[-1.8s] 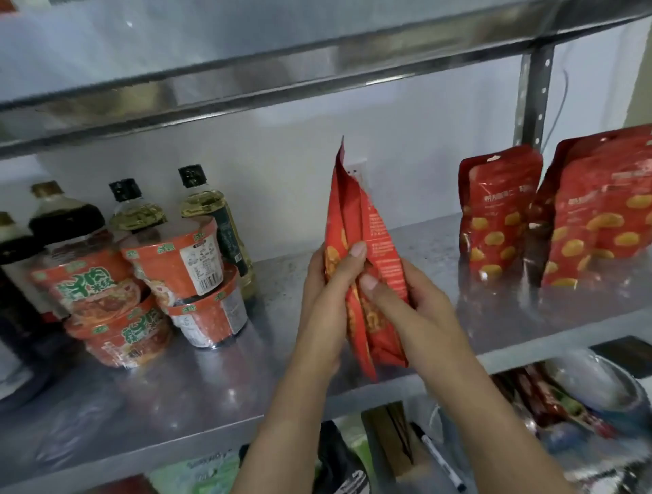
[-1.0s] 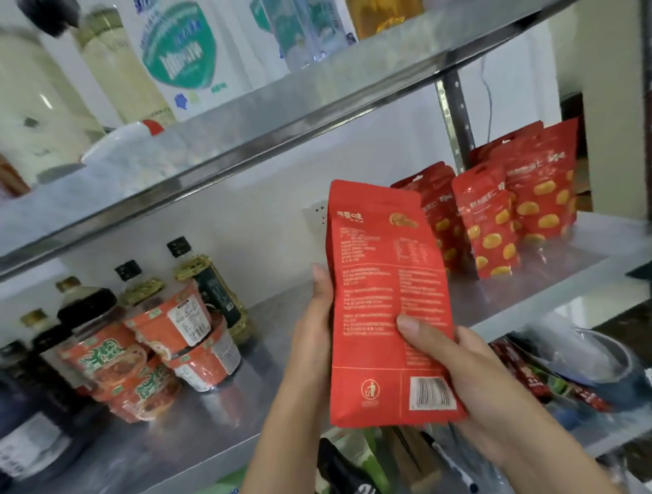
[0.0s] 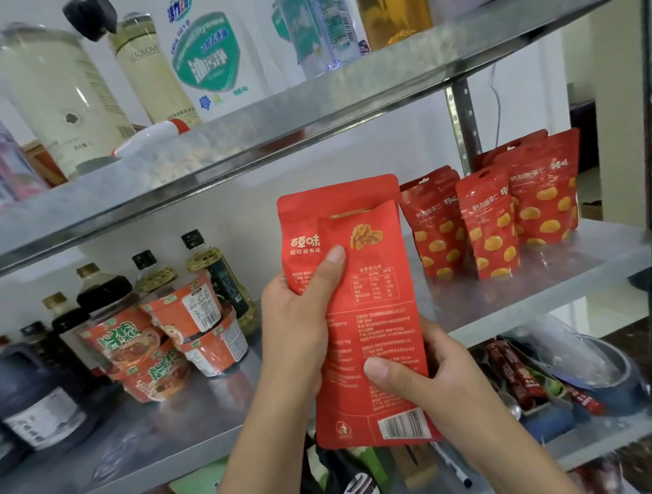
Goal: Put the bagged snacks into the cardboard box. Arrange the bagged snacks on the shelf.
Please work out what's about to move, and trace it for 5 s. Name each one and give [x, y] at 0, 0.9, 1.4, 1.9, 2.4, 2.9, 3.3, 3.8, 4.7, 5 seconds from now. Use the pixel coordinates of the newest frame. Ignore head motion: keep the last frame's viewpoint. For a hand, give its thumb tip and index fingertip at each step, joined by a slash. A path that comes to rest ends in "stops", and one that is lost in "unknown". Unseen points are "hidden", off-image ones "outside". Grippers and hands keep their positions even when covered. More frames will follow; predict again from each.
red walnut snack bag: [362, 311] [376, 319] outside outside outside outside outside outside hidden hidden
left hand: [348, 254]/[355, 263] [374, 323]/[404, 315] outside outside outside outside outside outside [436, 376]/[447, 330] [418, 288]/[412, 262]
right hand: [363, 373]/[367, 316] [381, 366]/[380, 349] outside outside outside outside outside outside [477, 395]/[516, 326] [453, 279]/[468, 244]

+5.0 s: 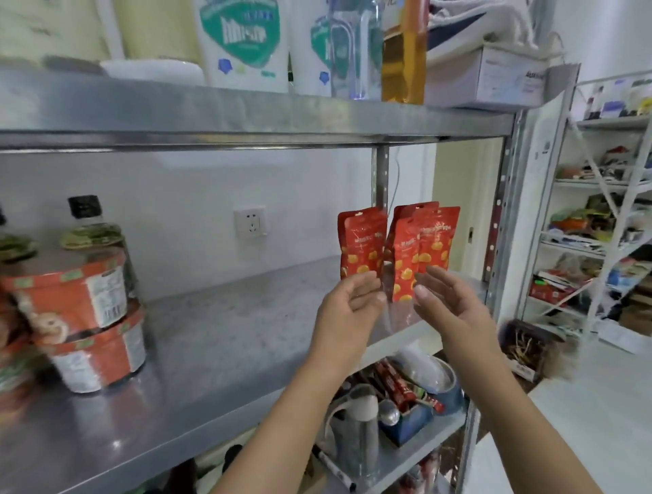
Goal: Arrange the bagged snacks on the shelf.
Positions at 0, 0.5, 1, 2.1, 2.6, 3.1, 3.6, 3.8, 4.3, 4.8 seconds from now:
red chestnut pouch: [404, 260] [404, 259] [365, 248] [279, 285] [291, 284] [285, 298] [314, 284] [322, 277] [291, 293] [298, 286]
left hand: [382, 296]/[376, 274] [411, 258]/[401, 263] [350, 252]/[351, 261] [293, 266]/[285, 264] [291, 242]/[288, 247] [275, 255]/[277, 261] [302, 281]/[279, 272] [336, 286]/[304, 272] [304, 294]/[300, 292] [319, 296]/[309, 289]
right hand: [416, 290]/[423, 266] [424, 265]/[425, 253] [390, 257]/[389, 248] [297, 293]/[296, 280] [309, 294]/[305, 281] [316, 323]/[305, 313] [330, 315]/[330, 305] [334, 307]/[336, 293] [328, 300]/[331, 277] [329, 312]/[321, 298]

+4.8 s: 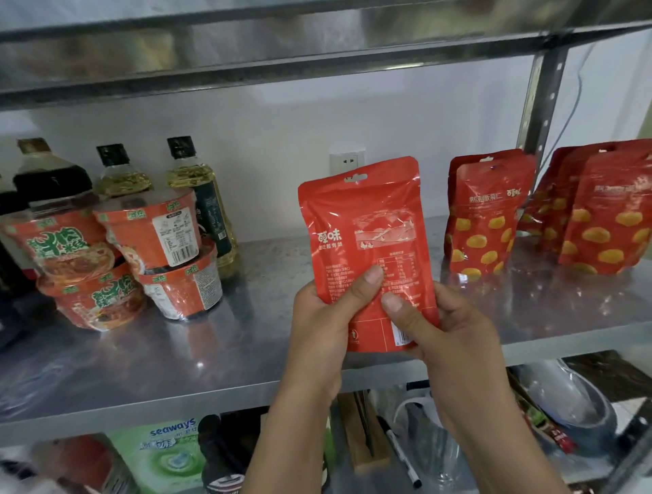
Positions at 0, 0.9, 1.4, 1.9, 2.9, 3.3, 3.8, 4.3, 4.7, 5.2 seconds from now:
red chestnut pouch: [369, 255] [368, 259] [382, 221] [307, 209] [306, 218] [293, 217] stops
red chestnut pouch: [487, 219] [487, 219] [487, 219] [487, 219] [487, 219] [487, 219] [486, 220] [400, 249] [344, 264] [339, 272]
left hand: [383, 278]/[377, 263] [379, 275]/[374, 260] [350, 240]/[336, 219] [308, 237]/[284, 220] [326, 212]/[294, 190] [426, 206]/[414, 198] [474, 224]/[463, 229] [366, 249]/[365, 254] [344, 261]/[339, 258] [336, 261]/[335, 249]
right hand: [391, 305]/[388, 281] [395, 299]/[421, 267] [373, 247]/[380, 229] [315, 233]/[322, 209] [335, 224]/[351, 196] [487, 190]/[487, 169] [513, 226]/[513, 218] [412, 272]/[399, 261] [361, 288]/[353, 276] [358, 298]/[350, 284]

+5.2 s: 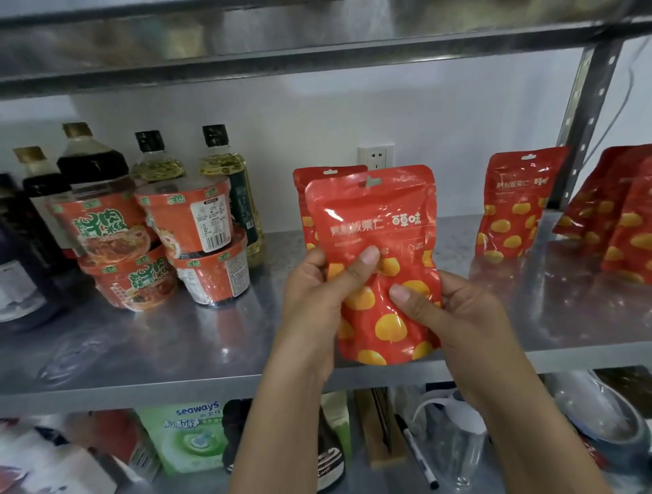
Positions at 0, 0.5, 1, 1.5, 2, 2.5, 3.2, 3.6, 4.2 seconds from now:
red chestnut pouch: [379, 265] [371, 270] [395, 251] [401, 231] [372, 242] [400, 245] [408, 239] [387, 206] [372, 202]
left hand: [378, 254]/[373, 242] [368, 220]/[362, 214] [388, 198]/[379, 200] [446, 265]/[379, 225] [384, 240]/[369, 236] [419, 266]/[400, 245] [422, 252]/[403, 234] [355, 193]/[368, 196] [324, 186]/[358, 198]
right hand: [397, 292]/[388, 278] [394, 310]/[381, 285] [399, 313]/[399, 289] [417, 286]/[411, 287] [419, 284]/[425, 256] [435, 287]/[425, 273] [442, 278]/[431, 268] [416, 184]/[408, 184] [407, 176]/[396, 190]

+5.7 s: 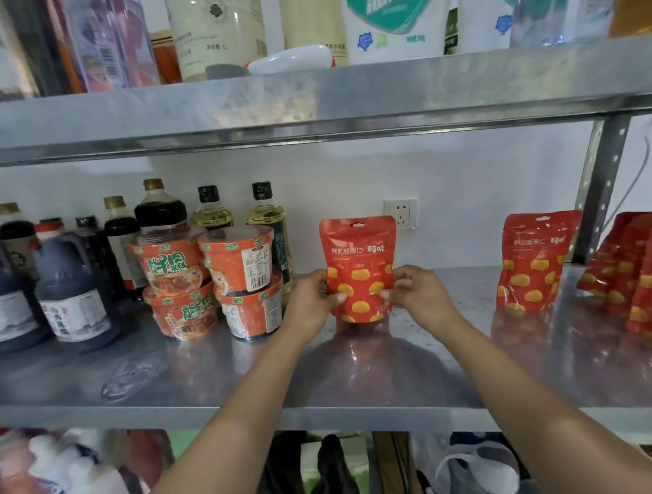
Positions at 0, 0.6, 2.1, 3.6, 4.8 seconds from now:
red chestnut pouch: [533, 263] [533, 263] [495, 236] [483, 260] [506, 245]
left hand: [345, 297]/[340, 283] [340, 285]/[322, 275] [462, 237]/[473, 243] [472, 253]/[465, 253] [492, 279]/[483, 268]
right hand: [378, 296]/[386, 285] [382, 286]/[388, 276] [499, 258]/[490, 254] [488, 268]/[484, 260] [511, 255]/[504, 255]

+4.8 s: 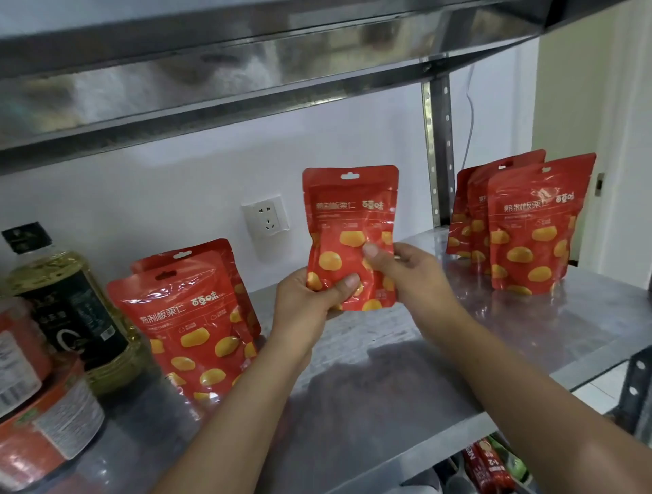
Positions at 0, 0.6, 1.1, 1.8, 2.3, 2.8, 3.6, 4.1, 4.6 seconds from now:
red chestnut pouch: [351, 239] [351, 240] [345, 218] [347, 219] [350, 234] [349, 231] [337, 218] [261, 283] [176, 389]
left hand: [357, 279]/[347, 266] [359, 270]/[338, 254] [380, 261]/[354, 231] [345, 264]/[342, 242] [366, 277]/[343, 246] [370, 272]/[345, 245] [354, 253]/[345, 232] [221, 344]/[265, 296] [147, 427]/[111, 414]
right hand: [367, 247]/[364, 246] [360, 256]/[358, 253] [364, 246]/[351, 248] [378, 238]/[364, 231] [370, 250]/[361, 238] [399, 225]/[370, 235] [353, 264]/[373, 228] [239, 353]/[248, 317] [186, 442]/[193, 405]

